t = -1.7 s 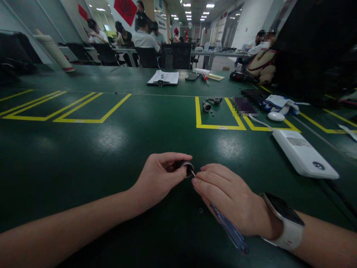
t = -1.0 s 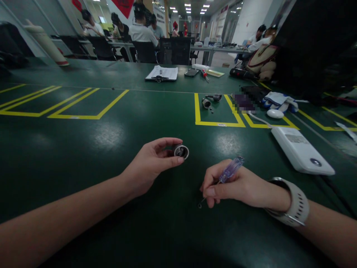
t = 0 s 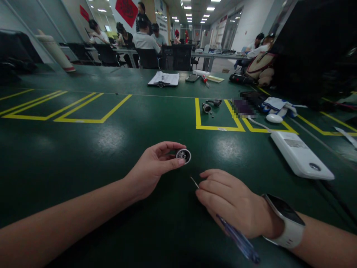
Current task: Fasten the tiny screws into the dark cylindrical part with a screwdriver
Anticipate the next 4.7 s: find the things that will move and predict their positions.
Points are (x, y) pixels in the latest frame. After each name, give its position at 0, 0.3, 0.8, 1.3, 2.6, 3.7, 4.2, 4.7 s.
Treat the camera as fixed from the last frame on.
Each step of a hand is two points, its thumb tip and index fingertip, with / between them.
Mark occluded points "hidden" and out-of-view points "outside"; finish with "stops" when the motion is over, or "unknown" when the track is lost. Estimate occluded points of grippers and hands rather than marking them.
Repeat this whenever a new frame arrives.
dark cylindrical part: (183, 156) (188, 163) (189, 167) (188, 168) (169, 133) (165, 140) stops
purple-handled screwdriver: (228, 227) (232, 216) (225, 212) (224, 218) (200, 139) (187, 150) (194, 140) (189, 141)
left hand: (189, 162)/(185, 148) (192, 169)/(190, 153) (192, 171)/(192, 158) (189, 169)/(194, 162) (174, 140)/(173, 129) (171, 141)/(168, 143) stops
right hand: (206, 203)/(196, 202) (208, 193)/(199, 192) (203, 191)/(195, 189) (202, 193)/(192, 190) (183, 141)/(184, 140) (178, 150)/(172, 149) (183, 141)/(178, 144) (186, 138)/(181, 142)

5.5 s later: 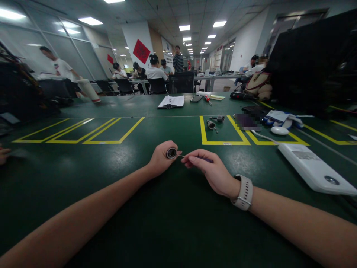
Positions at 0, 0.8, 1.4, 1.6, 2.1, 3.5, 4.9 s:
purple-handled screwdriver: (198, 158) (196, 161) (192, 160) (189, 158) (189, 159) (199, 162) (199, 162)
right hand: (189, 158)/(185, 160) (188, 160)/(185, 161) (192, 155)/(189, 158) (194, 153)/(190, 156) (195, 154)/(192, 156) (189, 161)/(187, 167) (188, 162)/(186, 168)

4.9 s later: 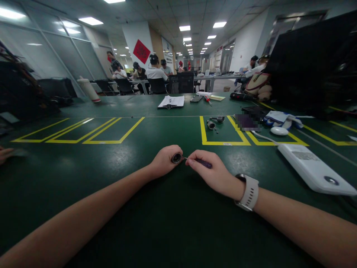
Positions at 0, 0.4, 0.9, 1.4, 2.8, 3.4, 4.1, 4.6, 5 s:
purple-handled screwdriver: (200, 162) (191, 157) (197, 164) (191, 156) (190, 157) (192, 158) (194, 157) (193, 160) (201, 161)
right hand: (189, 162)/(187, 167) (194, 155)/(191, 160) (187, 165)/(186, 170) (195, 153)/(191, 159) (195, 154)/(193, 159) (197, 153)/(195, 158) (199, 152)/(199, 158) (190, 160)/(188, 166) (191, 160)/(189, 167)

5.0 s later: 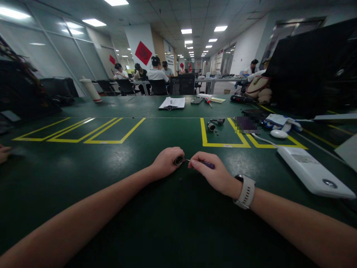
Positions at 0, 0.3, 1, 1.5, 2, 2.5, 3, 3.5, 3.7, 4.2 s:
dark cylindrical part: (178, 161) (178, 162) (178, 163) (179, 163) (178, 163) (178, 162) (173, 151) (165, 141) (166, 142) (172, 146)
purple-handled screwdriver: (202, 162) (192, 160) (192, 160) (194, 160) (193, 160) (197, 163) (210, 150) (182, 178) (188, 200) (212, 187)
left hand: (182, 161)/(181, 162) (183, 161)/(181, 164) (180, 162)/(181, 165) (179, 162)/(181, 164) (179, 162)/(181, 165) (181, 161)/(181, 163) (178, 153)/(176, 152) (173, 140)/(169, 139) (175, 141)/(169, 140) (185, 144)/(181, 142)
right hand: (192, 162)/(190, 168) (196, 155)/(193, 163) (196, 156)/(194, 164) (196, 157)/(194, 164) (198, 155)/(197, 161) (201, 156)/(201, 162) (203, 150)/(201, 153) (176, 184)/(170, 179) (187, 205)/(176, 208) (208, 197)/(199, 189)

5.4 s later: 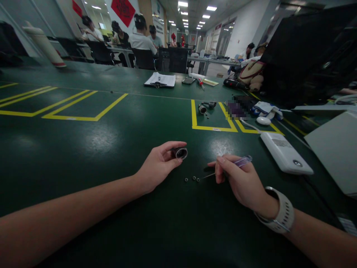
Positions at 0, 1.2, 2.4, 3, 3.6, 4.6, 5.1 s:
dark cylindrical part: (181, 153) (182, 158) (186, 155) (185, 154) (186, 158) (184, 161) (184, 162)
purple-handled screwdriver: (230, 167) (209, 196) (231, 171) (224, 194) (215, 194) (212, 201) (212, 203)
tiny screw: (194, 178) (194, 178) (194, 178) (192, 164) hidden hidden hidden
left hand: (182, 162)/(187, 144) (183, 163)/(188, 153) (189, 162)/(187, 148) (189, 162)/(188, 145) (189, 165)/(190, 152) (188, 164)/(190, 154) (187, 165)/(189, 156)
right hand: (217, 159)/(217, 177) (200, 191)/(189, 189) (213, 164)/(215, 183) (209, 188)/(207, 193) (201, 186)/(196, 188) (199, 191)/(192, 193) (199, 191)/(192, 194)

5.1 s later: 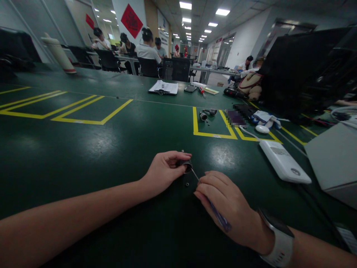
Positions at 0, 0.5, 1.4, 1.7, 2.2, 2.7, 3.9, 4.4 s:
dark cylindrical part: (186, 166) (184, 159) (184, 153) (185, 155) (186, 156) (188, 160) (190, 167) (191, 169)
purple-handled screwdriver: (213, 206) (231, 195) (226, 182) (223, 188) (217, 206) (222, 204) (216, 203) (217, 205)
tiny screw: (187, 184) (187, 184) (187, 184) (187, 184) (191, 176) (192, 166) hidden hidden
left hand: (189, 169)/(191, 160) (188, 166)/(188, 152) (187, 159)/(185, 145) (188, 161)/(186, 146) (190, 162)/(188, 149) (191, 166)/(191, 152) (189, 167)/(198, 159) (190, 168)/(198, 160)
right hand: (200, 194)/(194, 197) (213, 189)/(203, 181) (207, 175)/(204, 188) (202, 179)/(200, 193) (201, 194)/(198, 201) (205, 191)/(197, 192) (202, 192)/(191, 189) (201, 191)/(193, 189)

